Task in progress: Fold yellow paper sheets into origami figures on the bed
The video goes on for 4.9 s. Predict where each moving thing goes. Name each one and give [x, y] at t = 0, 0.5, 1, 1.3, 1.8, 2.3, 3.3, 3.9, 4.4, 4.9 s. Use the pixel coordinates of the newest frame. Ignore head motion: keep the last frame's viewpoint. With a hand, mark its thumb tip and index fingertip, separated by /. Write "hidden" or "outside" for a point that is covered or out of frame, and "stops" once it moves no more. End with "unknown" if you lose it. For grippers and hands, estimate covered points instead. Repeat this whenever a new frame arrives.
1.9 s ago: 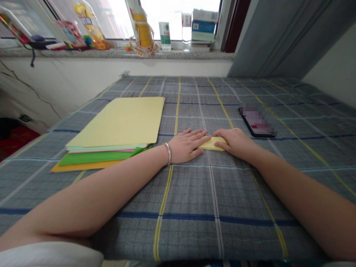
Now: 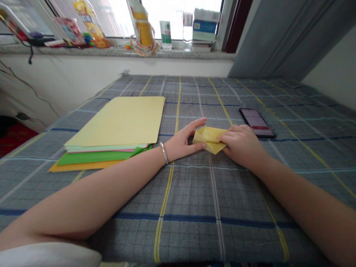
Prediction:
left hand: [207, 147]/[208, 121] [206, 149]/[209, 138] [207, 155]/[213, 139] [206, 155]/[213, 139] [205, 152]/[209, 139] [201, 137]/[196, 134] [203, 145]/[209, 135] [203, 147]/[208, 135] [203, 147]/[208, 136] [195, 149]/[203, 134]
right hand: [221, 145]/[219, 144] [221, 143]/[223, 146] [219, 139]/[222, 144] [217, 138]/[221, 143] [220, 137]/[224, 141] [224, 146]/[222, 143] [211, 143]/[215, 142] [215, 150]/[217, 141] [218, 150]/[220, 142] [219, 151]/[223, 143]

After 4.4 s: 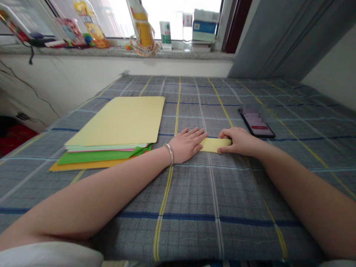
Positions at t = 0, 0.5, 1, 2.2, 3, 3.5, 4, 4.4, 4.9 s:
yellow origami paper boat: [211, 145] [209, 145] [207, 144] [205, 143] [203, 143] [205, 142] [201, 154] [200, 152] [210, 134]
left hand: [202, 146]/[208, 135] [195, 149]/[202, 134] [190, 148]/[199, 136] [187, 148]/[188, 138] [174, 135]/[177, 138] [176, 122]/[183, 122] [180, 113]/[187, 123] [182, 115]/[189, 127] [202, 145]/[205, 124]
right hand: [217, 150]/[220, 142] [219, 151]/[222, 143] [214, 150]/[224, 142] [217, 148]/[222, 141] [231, 143]/[233, 145] [234, 135]/[236, 141] [220, 144]/[217, 130] [220, 141]/[224, 141] [227, 125]/[225, 128]

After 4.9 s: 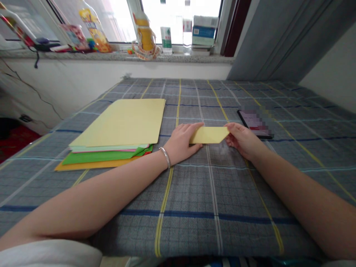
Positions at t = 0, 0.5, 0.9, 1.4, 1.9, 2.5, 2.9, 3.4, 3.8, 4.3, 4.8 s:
yellow origami paper boat: [209, 135] [211, 122] [210, 127] [209, 129] [211, 128] [209, 130] [212, 126] [211, 127] [211, 136] [212, 136] [211, 132]
left hand: [202, 146]/[204, 125] [211, 141]/[197, 117] [211, 143]/[211, 138] [210, 144]/[210, 137] [208, 142]/[210, 142] [206, 143]/[207, 145] [200, 133]/[205, 138] [200, 137]/[195, 111] [197, 139]/[202, 125] [196, 141]/[193, 139] [190, 133]/[195, 131]
right hand: [225, 126]/[224, 129] [211, 138]/[209, 133] [214, 140]/[212, 139] [216, 142]/[212, 141] [218, 143]/[211, 140] [219, 145]/[213, 145] [223, 136]/[219, 137] [219, 137]/[218, 138] [227, 134]/[219, 131] [229, 139]/[229, 136] [231, 136]/[228, 133]

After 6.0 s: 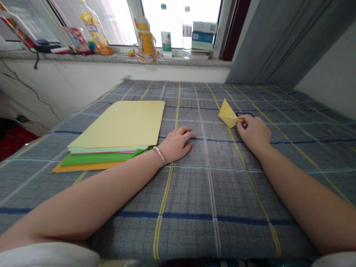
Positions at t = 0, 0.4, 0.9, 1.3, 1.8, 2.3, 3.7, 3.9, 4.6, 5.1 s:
yellow paper sheet: [125, 124] [125, 124] [125, 124] [125, 124] [123, 122] [130, 123] [163, 135] stops
left hand: [191, 144]/[195, 137] [191, 144]/[196, 138] [192, 143]/[196, 138] [192, 145]/[195, 140] [161, 133]/[153, 133] [166, 131]/[161, 135] [196, 163]/[194, 155] [195, 163]/[193, 156] [197, 151]/[193, 153] [202, 158]/[199, 152]
right hand: [238, 122]/[237, 120] [234, 119]/[233, 114] [233, 120]/[238, 113] [213, 143]/[210, 143] [213, 143]/[210, 143] [212, 143]/[209, 143] [202, 160]/[192, 145] [204, 162]/[196, 139] [199, 156]/[199, 141] [208, 146]/[204, 149]

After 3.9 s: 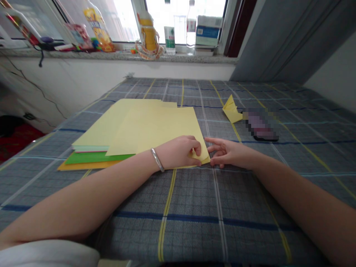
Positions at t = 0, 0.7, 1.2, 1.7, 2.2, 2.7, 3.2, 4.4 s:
yellow paper sheet: [169, 134] [169, 133] [169, 132] [195, 130] [193, 127] [201, 128] [203, 132] [205, 133]
yellow paper sheet: hidden hidden hidden [158, 136] [157, 135] [158, 134] [159, 129] [141, 121]
left hand: [199, 164]/[198, 156] [202, 151]/[198, 152] [207, 158]/[204, 152] [208, 169]/[207, 151] [189, 149]/[184, 130] [186, 170]/[184, 130] [176, 148]/[185, 138] [162, 142]/[167, 133]
right hand: [209, 163]/[200, 139] [204, 156]/[203, 140] [214, 146]/[209, 148] [238, 144]/[232, 143] [227, 141]/[227, 144] [230, 146]/[221, 140] [224, 150]/[213, 147] [227, 156]/[213, 150]

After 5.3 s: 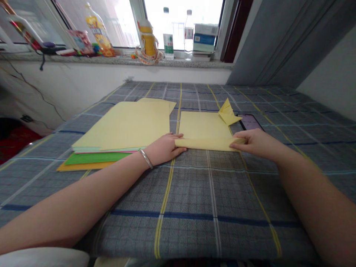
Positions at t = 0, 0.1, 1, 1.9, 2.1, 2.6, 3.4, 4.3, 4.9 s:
yellow paper sheet: [206, 133] [207, 136] [204, 147] [203, 146] [206, 150] [213, 154] [213, 154] [210, 153] [207, 150]
left hand: [185, 148]/[187, 145] [186, 147]/[185, 147] [181, 147]/[184, 125] [178, 142]/[179, 135] [181, 141]/[182, 135] [186, 148]/[186, 125] [187, 141]/[183, 126] [183, 136]/[184, 131] [181, 133]/[180, 125]
right hand: [230, 145]/[234, 147] [230, 146]/[235, 148] [221, 142]/[221, 142] [222, 142]/[224, 142] [225, 147]/[227, 146] [230, 144]/[231, 144] [229, 143]/[230, 142] [225, 136]/[227, 127] [227, 137]/[227, 125]

